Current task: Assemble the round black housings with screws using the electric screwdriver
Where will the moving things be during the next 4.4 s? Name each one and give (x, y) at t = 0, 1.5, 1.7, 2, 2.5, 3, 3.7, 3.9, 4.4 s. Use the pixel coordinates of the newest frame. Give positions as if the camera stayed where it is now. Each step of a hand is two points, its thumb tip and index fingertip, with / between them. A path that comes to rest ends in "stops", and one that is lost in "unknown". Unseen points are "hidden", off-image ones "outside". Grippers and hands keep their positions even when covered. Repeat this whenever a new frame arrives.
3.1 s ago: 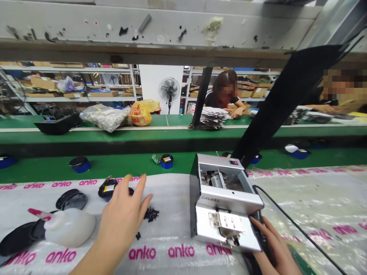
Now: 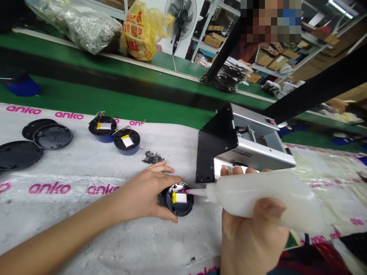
round black and blue housing: (179, 199) hidden hidden (185, 207) (184, 202) (175, 201) (177, 199) (179, 200) (180, 201)
white glue bottle with pink nozzle: (264, 197) (37, 168) stops
right hand: (272, 191)/(266, 172) (158, 183)/(153, 164) (159, 189)/(151, 187) (195, 206)/(189, 199) (191, 206)/(191, 186) (180, 214)/(171, 198) (177, 215)/(168, 198) (179, 213)/(169, 200) (194, 214)/(182, 191)

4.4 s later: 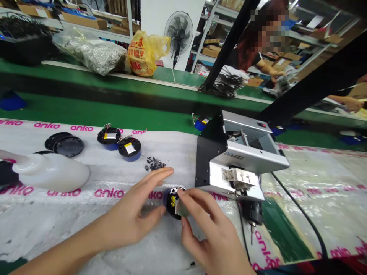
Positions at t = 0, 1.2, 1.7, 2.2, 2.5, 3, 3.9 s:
left hand: (164, 208)/(175, 172) (180, 199)/(185, 190) (177, 199)/(185, 183) (178, 198)/(184, 185) stops
right hand: (190, 215)/(178, 192) (192, 214)/(179, 197) (188, 214)/(172, 196) (214, 220)/(212, 216) (207, 217)/(200, 205) (207, 245)/(196, 225) (197, 241)/(189, 216)

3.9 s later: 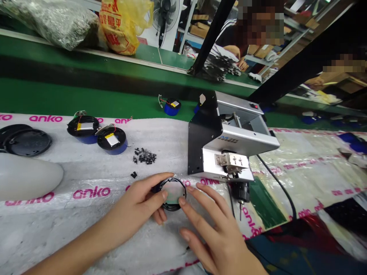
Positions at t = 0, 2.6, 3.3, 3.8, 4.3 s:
round black lid: (28, 142) hidden (200, 218) (196, 209) (193, 209)

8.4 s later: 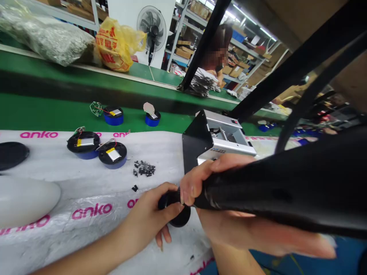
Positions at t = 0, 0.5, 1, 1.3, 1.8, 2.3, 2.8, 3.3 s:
round black and blue housing: (175, 209) (176, 209) (170, 211) (166, 213) (172, 214) (176, 214) (176, 214) (170, 211)
black electric screwdriver: hidden hidden hidden hidden (302, 185) (269, 199) (239, 211) hidden
round black lid: (179, 212) (180, 211) (173, 212) (170, 213) (177, 213) (179, 213) (179, 213) (172, 211)

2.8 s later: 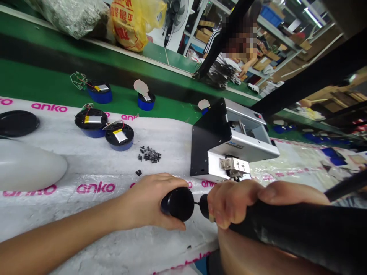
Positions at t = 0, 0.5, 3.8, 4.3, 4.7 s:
round black and blue housing: (178, 204) (179, 201) (152, 92) stops
round black and blue housing: (146, 101) (146, 101) (146, 101) (146, 101) (161, 195)
white glue bottle with pink nozzle: (28, 165) (28, 165) (28, 165) (112, 160) (363, 227)
round black lid: (181, 204) (179, 201) (153, 85) stops
left hand: (190, 230)/(195, 191) (176, 218)/(186, 187) unknown

